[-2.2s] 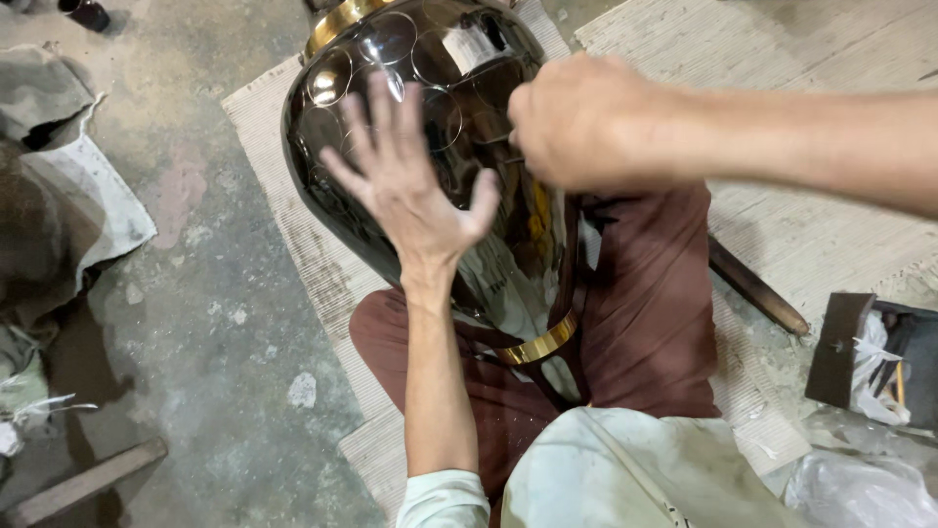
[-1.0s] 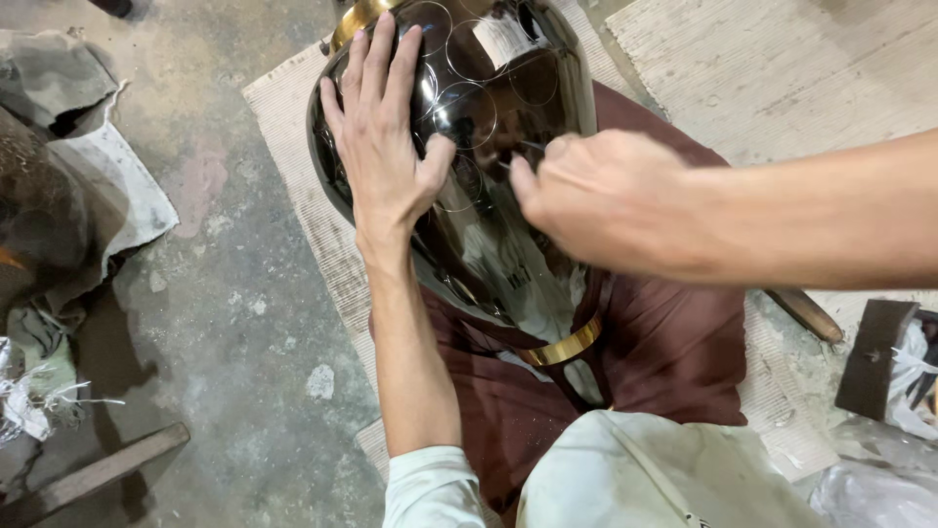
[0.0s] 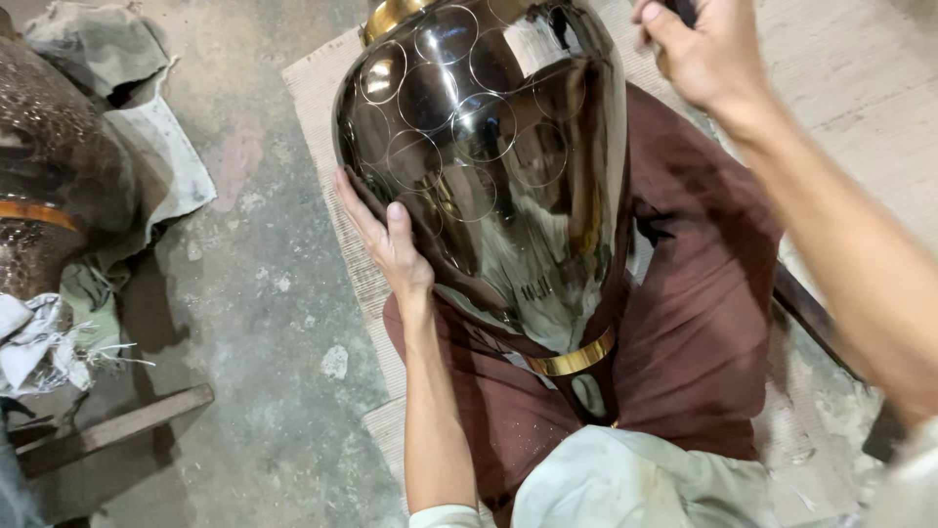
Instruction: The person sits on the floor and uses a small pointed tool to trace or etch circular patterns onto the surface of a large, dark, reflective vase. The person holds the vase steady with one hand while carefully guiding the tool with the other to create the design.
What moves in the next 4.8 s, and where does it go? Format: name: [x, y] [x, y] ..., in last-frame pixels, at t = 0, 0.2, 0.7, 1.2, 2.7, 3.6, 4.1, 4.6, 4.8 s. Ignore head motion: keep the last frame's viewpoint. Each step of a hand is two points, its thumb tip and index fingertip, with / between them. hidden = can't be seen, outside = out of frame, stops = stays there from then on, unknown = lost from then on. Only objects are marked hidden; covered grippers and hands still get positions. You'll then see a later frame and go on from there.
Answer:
large dark glossy vase with gold bands: [491, 173] [494, 169] [493, 168] [490, 176] [467, 194] [471, 186] stops
dark metal divider compass: [674, 9] [627, 2] [612, 9] [600, 167] [557, 178] [560, 169] [570, 166] stops
left hand: [396, 203]/[337, 170] [390, 205]/[333, 170] [345, 197]/[369, 166] [543, 179]/[430, 102] [535, 177]/[414, 112] [532, 170]/[416, 109] [537, 173]/[423, 110] stops
right hand: [641, 7]/[636, 25] outside/[597, 14] [604, 13]/[606, 13] [615, 181]/[618, 115] [573, 204]/[560, 154] [572, 194]/[567, 147] [577, 189]/[567, 140] [577, 192]/[566, 137] [580, 187]/[576, 143]

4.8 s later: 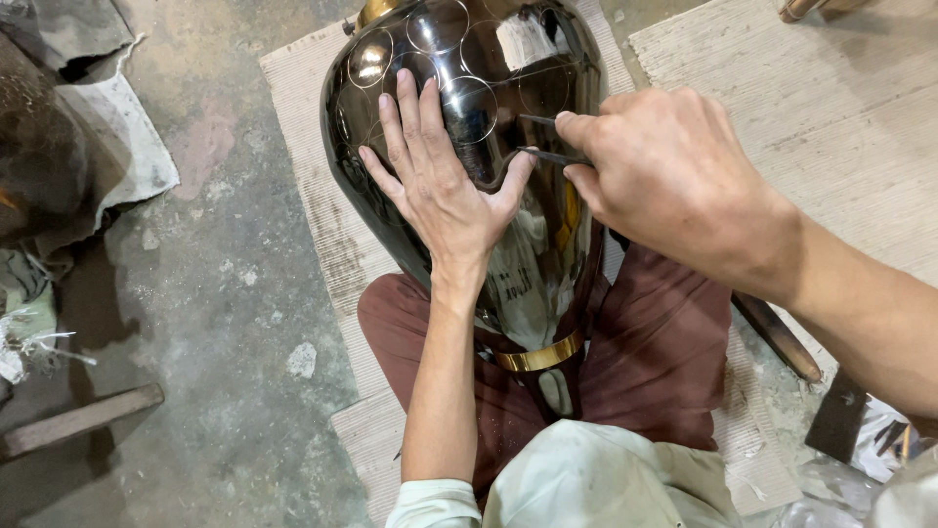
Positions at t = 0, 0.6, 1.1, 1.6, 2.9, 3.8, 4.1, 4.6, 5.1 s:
large dark glossy vase with gold bands: [472, 166] [468, 164] [461, 171] [460, 173] [453, 165] [453, 161] [465, 158] [476, 153] [477, 157]
dark metal divider compass: [563, 142] [528, 134] [532, 116] [561, 173] [512, 164] [519, 162] [538, 138] [578, 168] [636, 96]
left hand: [530, 157]/[427, 84] [514, 165]/[429, 76] [496, 162]/[427, 56] [493, 167]/[458, 76] [431, 137]/[425, 27] [431, 137]/[425, 22] [439, 134]/[434, 25] [434, 177]/[361, 124] [386, 222]/[343, 193]
right hand: [577, 165]/[574, 123] [576, 143]/[543, 118] [581, 121]/[552, 100] [548, 145]/[593, 180] [555, 190]/[509, 153] [564, 182]/[504, 153] [617, 159]/[599, 112] [615, 172]/[571, 135] [623, 106]/[610, 101]

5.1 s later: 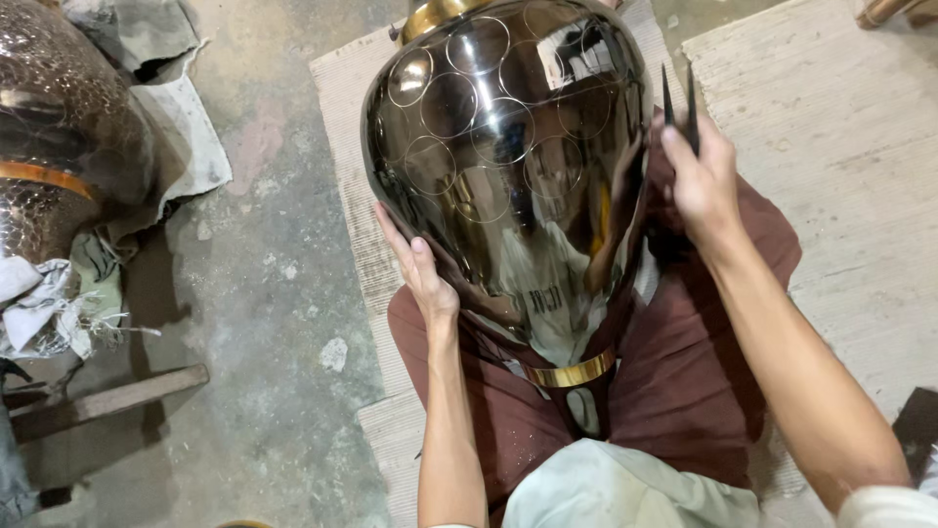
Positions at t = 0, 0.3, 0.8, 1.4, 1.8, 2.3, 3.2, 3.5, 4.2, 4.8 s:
dark metal divider compass: [682, 120] [659, 50] [661, 49] [646, 181] [632, 174] [631, 172] [599, 160] [618, 167] [580, 146] [587, 167]
left hand: [416, 239]/[377, 206] [425, 238]/[375, 202] [409, 242]/[381, 195] [586, 184]/[467, 97] [584, 171]/[460, 95] [584, 170]/[462, 98] [577, 177]/[460, 99] unknown
right hand: [666, 130]/[653, 124] [645, 46]/[629, 38] [646, 58]/[637, 36] [652, 210]/[650, 166] [640, 208]/[633, 159] [634, 201]/[636, 154] [625, 167]/[614, 138] [623, 195]/[617, 148] [590, 164]/[576, 136] [643, 181]/[645, 175]

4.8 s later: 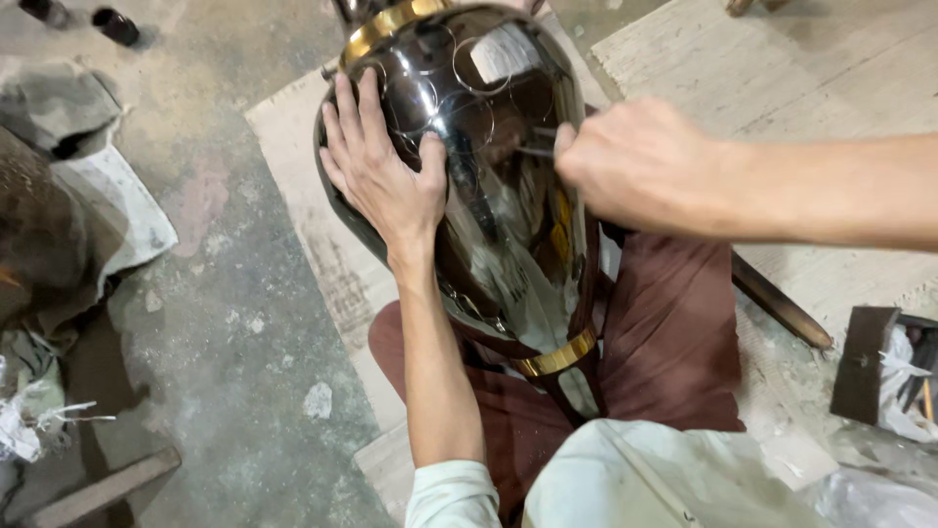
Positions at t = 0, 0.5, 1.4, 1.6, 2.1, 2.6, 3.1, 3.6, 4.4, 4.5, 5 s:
dark metal divider compass: [545, 144] [590, 151] [550, 157] [541, 159] [527, 141] [610, 57] [576, 6] [599, 29] [589, 131] stops
left hand: [430, 143]/[367, 72] [561, 166]/[545, 136] [453, 142]/[420, 42] [449, 145]/[421, 43] [456, 146]/[430, 43] [412, 207]/[331, 177] [403, 222]/[327, 183] [372, 224]/[327, 192] [543, 152]/[445, 84] stops
right hand: [597, 144]/[596, 142] [552, 131]/[595, 160] [532, 182]/[505, 143] [603, 170]/[536, 163] [597, 109]/[605, 86] [587, 70]/[579, 47] outside/[559, 20] [588, 49]/[591, 57] [599, 159]/[593, 115] stops

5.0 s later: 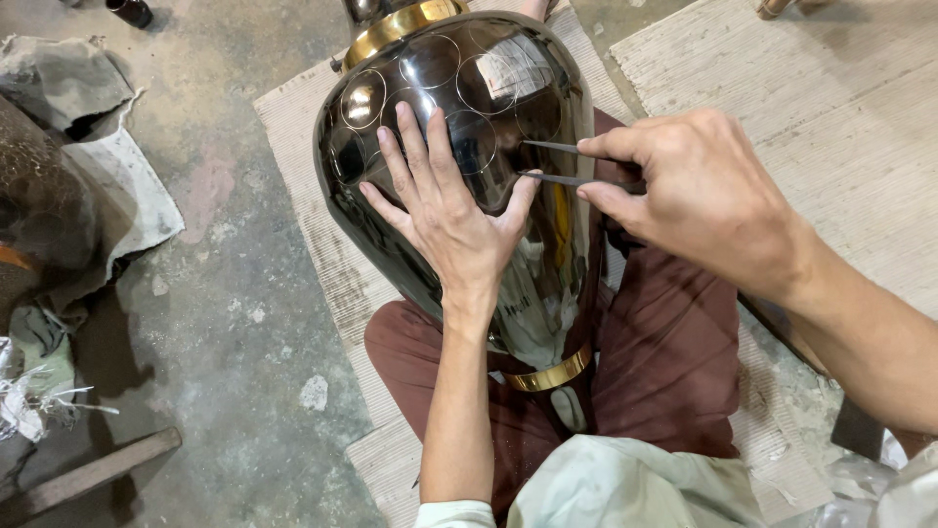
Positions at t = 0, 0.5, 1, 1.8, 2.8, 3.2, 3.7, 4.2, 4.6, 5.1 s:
large dark glossy vase with gold bands: [467, 186] [468, 188] [462, 192] [466, 188] [458, 187] [463, 191] [467, 202] [461, 199] [453, 198] [452, 192]
dark metal divider compass: [580, 166] [528, 161] [538, 160] [571, 166] [500, 152] [546, 162] [586, 190] [539, 170] [551, 172] [523, 188]
left hand: [535, 177]/[431, 110] [529, 180]/[430, 110] [533, 178]/[425, 111] [534, 178]/[432, 111] [427, 152]/[377, 66] [429, 153]/[376, 66] [514, 192]/[475, 121] [521, 180]/[519, 167] [442, 156]/[429, 57] [438, 159]/[447, 75]
right hand: [585, 193]/[588, 150] [571, 171]/[557, 153] [569, 171]/[554, 147] [579, 188]/[577, 142] [565, 144]/[515, 137] [570, 173]/[592, 147] [538, 170]/[603, 202] [534, 174]/[532, 156] [545, 145]/[533, 151] [571, 219]/[522, 183]

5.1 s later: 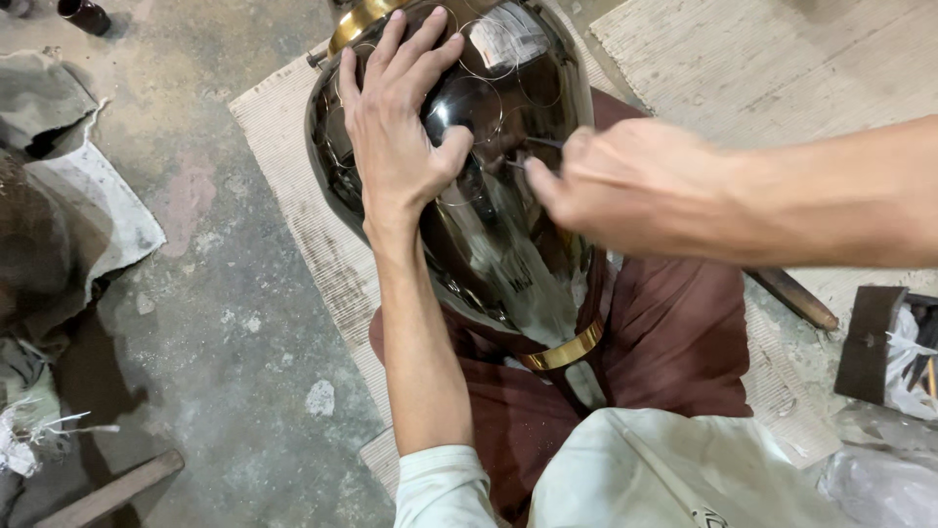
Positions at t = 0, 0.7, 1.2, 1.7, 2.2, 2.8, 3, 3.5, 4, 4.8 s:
large dark glossy vase with gold bands: [469, 164] [497, 154] [487, 155] [485, 159] [495, 158] [501, 146] stops
dark metal divider compass: [542, 154] [555, 125] [608, 2] outside [644, 83] [636, 109] [633, 110] [627, 115] [580, 109] [608, 112]
left hand: [452, 130]/[458, 40] [461, 138]/[431, 53] [391, 180]/[318, 155] [349, 202]/[326, 162] [428, 179]/[333, 154] [565, 135]/[465, 49] stops
right hand: [594, 180]/[539, 149] [625, 125]/[569, 124] [578, 24]/[581, 15] [551, 11]/outside [631, 109]/[625, 81] [637, 137]/[633, 84] [635, 137]/[630, 88] [628, 140]/[628, 93] [617, 108]/[601, 97] [623, 136]/[613, 103]

